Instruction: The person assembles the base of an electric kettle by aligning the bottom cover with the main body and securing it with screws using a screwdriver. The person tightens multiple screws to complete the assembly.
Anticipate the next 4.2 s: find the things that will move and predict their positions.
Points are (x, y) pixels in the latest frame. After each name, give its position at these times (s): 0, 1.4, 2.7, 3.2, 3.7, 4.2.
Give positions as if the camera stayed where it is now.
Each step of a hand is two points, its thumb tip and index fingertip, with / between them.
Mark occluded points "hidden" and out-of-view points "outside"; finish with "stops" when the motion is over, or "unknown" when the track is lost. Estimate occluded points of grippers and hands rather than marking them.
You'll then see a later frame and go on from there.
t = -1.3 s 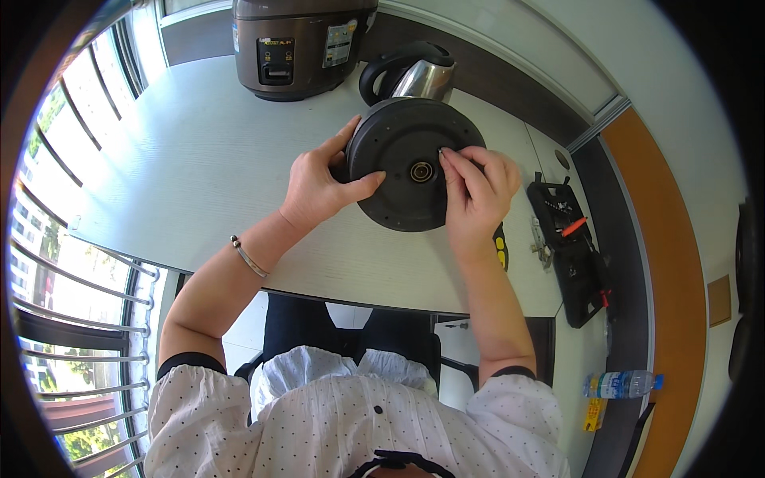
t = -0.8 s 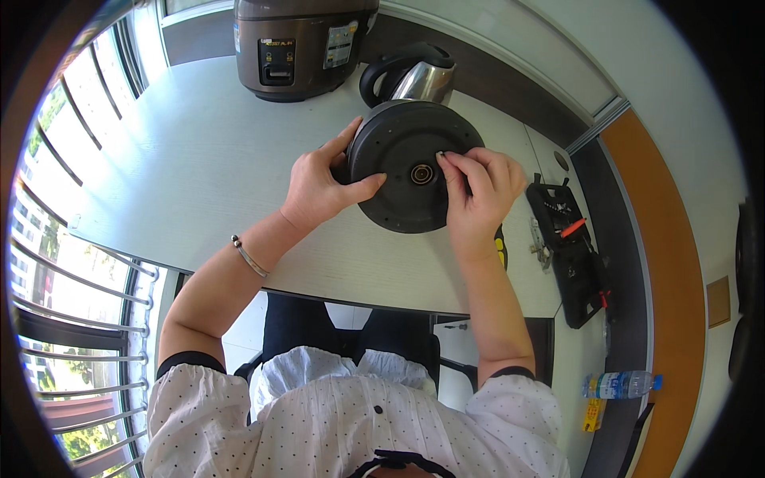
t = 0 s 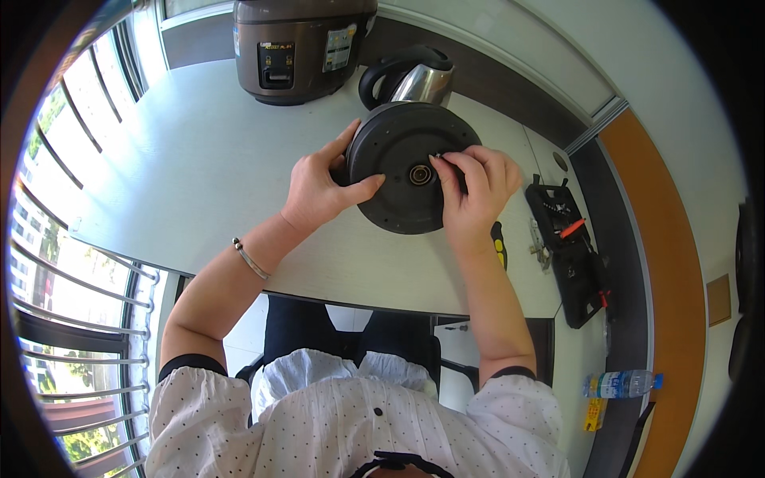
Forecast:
electric kettle with round black bottom cover: (416, 168) (385, 161) (402, 158) stops
black and yellow screwdriver: (498, 243) (491, 232) (554, 220) (525, 236) (522, 235) (521, 228)
small silver screw: (438, 157) hidden (419, 143) (424, 144) (425, 143) (434, 136)
left hand: (374, 182)/(355, 125) (349, 169)/(339, 143) (361, 171)/(338, 121) stops
right hand: (434, 160)/(449, 158) (497, 262)/(486, 248) (579, 267)/(589, 223) (515, 271)/(558, 252) (515, 268)/(556, 249) (515, 251)/(556, 234)

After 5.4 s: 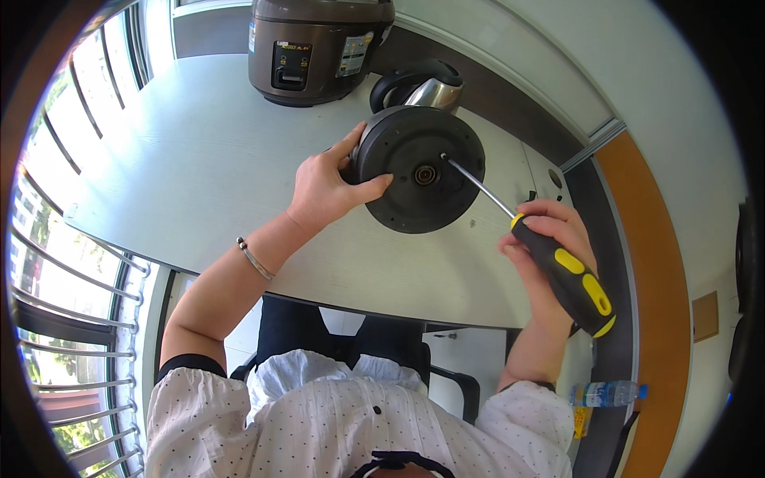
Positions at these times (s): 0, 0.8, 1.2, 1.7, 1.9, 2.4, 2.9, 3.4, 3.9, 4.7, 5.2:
black and yellow screwdriver: (525, 229) (526, 228) (538, 216) (539, 219) (538, 214) (542, 214) (527, 227) (527, 234) (519, 240) (524, 237) (535, 233)
small silver screw: (443, 157) (442, 153) (445, 160) (445, 160) (444, 160) (444, 159) (444, 158) (444, 158) (444, 157) (446, 164) (448, 171)
right hand: (502, 249)/(528, 224) (510, 239)/(527, 213) (507, 218)/(538, 203) (515, 222)/(543, 204) (509, 213)/(543, 198) (513, 218)/(545, 199) (489, 233)/(519, 214) (494, 246)/(510, 230) (481, 241)/(494, 198) (496, 221)/(508, 210) (498, 207)/(517, 200)

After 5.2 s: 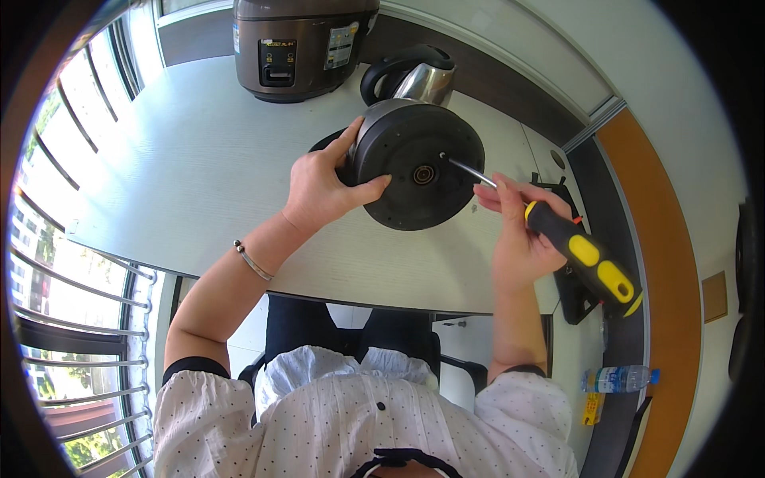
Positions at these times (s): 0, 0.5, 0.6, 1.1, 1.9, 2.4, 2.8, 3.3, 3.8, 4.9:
electric kettle with round black bottom cover: (421, 167) (413, 155) (416, 157) (414, 158) stops
black and yellow screwdriver: (538, 215) (496, 234) (485, 247) (425, 363) (402, 363) (465, 332) (551, 291) (483, 262) (481, 253) (488, 250)
small silver screw: (442, 155) (433, 137) (436, 141) (434, 141) (426, 143) (424, 141) (426, 143) (429, 144) (445, 147) (447, 147)
left hand: (379, 182)/(356, 120) (374, 169)/(347, 117) stops
right hand: (497, 190)/(517, 182) (450, 200)/(477, 201) (441, 208)/(471, 207) (398, 331)/(423, 334) (400, 372)/(397, 365) (449, 336)/(467, 327) (517, 312)/(550, 309) (454, 280)/(471, 258) (453, 273)/(469, 252) (457, 275)/(478, 248)

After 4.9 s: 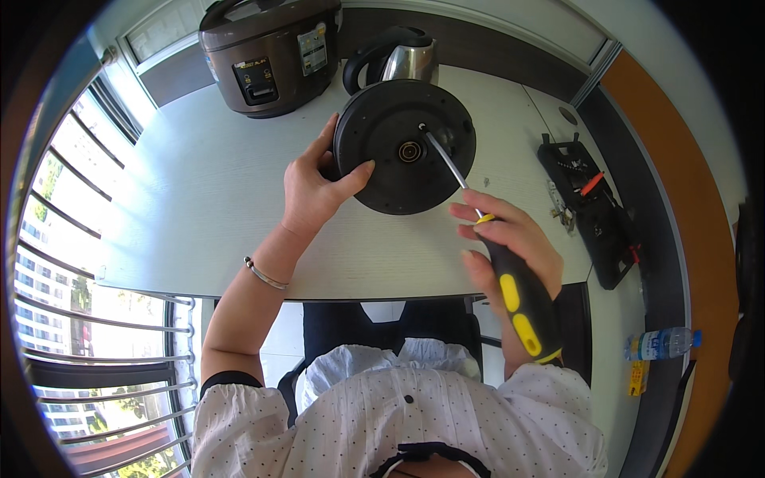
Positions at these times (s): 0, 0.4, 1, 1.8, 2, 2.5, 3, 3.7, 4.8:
black and yellow screwdriver: (489, 227) (516, 202) (525, 207) (518, 205) (517, 207) (518, 194) (508, 195) (512, 188) (575, 188)
right hand: (460, 259)/(478, 227) (502, 229)/(515, 192) (507, 231)/(524, 190) (503, 229)/(517, 192) (499, 231)/(517, 193) (491, 205)/(514, 178) (479, 211)/(512, 183) (490, 202)/(501, 165) (554, 185)/(568, 173)

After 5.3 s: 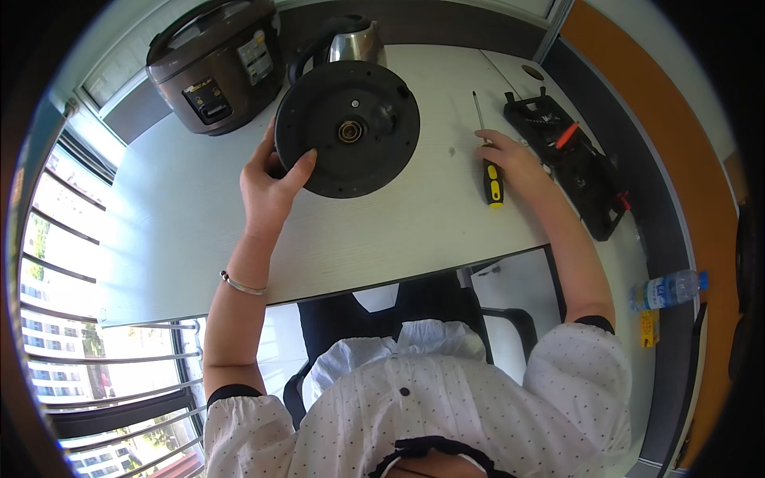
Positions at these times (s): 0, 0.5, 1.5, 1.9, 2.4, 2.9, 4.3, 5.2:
electric kettle with round black bottom cover: (348, 129) (348, 126) (342, 125) (336, 126) (332, 129) (341, 129) (351, 127) (356, 127)
black and yellow screwdriver: (489, 153) (487, 157) (467, 173) stops
small silver screw: (355, 104) (354, 99) (348, 97) (345, 96) (334, 96) (346, 101) (361, 100) (368, 101)
small silver screw: (452, 151) (452, 151) (452, 151) (452, 151) (452, 151) (454, 154) (467, 144) (379, 138)
left hand: (310, 156)/(280, 126) (310, 154)/(280, 125) (308, 148)/(284, 128) (306, 149)/(286, 140) (298, 148)/(277, 147) (304, 154)/(286, 139) (313, 153)/(282, 120) (319, 155)/(284, 119)
right hand: (499, 162)/(481, 153) (498, 160)/(483, 151) (413, 302)/(395, 288) (487, 250)/(483, 236) (486, 232)/(489, 220) (467, 157)/(460, 153) (476, 148)/(472, 142) (391, 145)/(386, 139)

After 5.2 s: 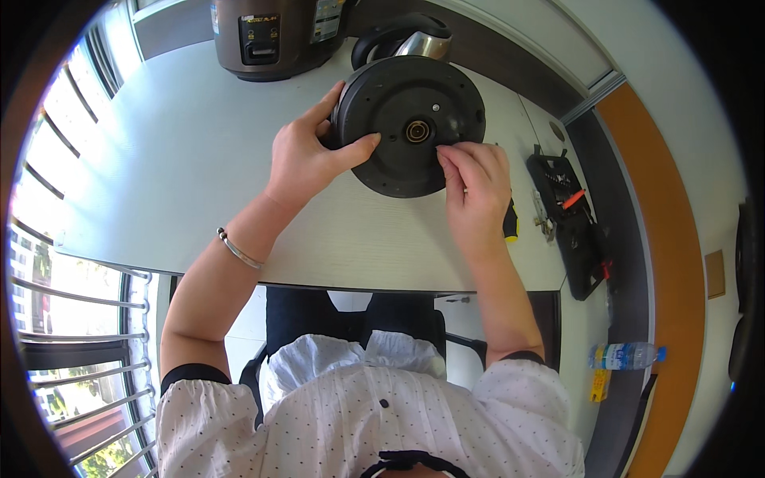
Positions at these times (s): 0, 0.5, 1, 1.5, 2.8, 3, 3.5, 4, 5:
black and yellow screwdriver: (510, 215) (510, 215) (510, 215) (510, 215) (510, 215) (518, 198) (588, 215) (591, 257) (583, 248)
small silver screw: (435, 108) (438, 106) (439, 109) (435, 104) (420, 99) (418, 99) (422, 99) stops
right hand: (442, 158)/(444, 151) (440, 155)/(446, 150) (442, 153)/(447, 150) (439, 158)/(444, 147) (523, 229)/(509, 211) (515, 232)/(502, 214) (579, 233)/(604, 226) (545, 313)/(594, 293) (527, 307)/(577, 282)

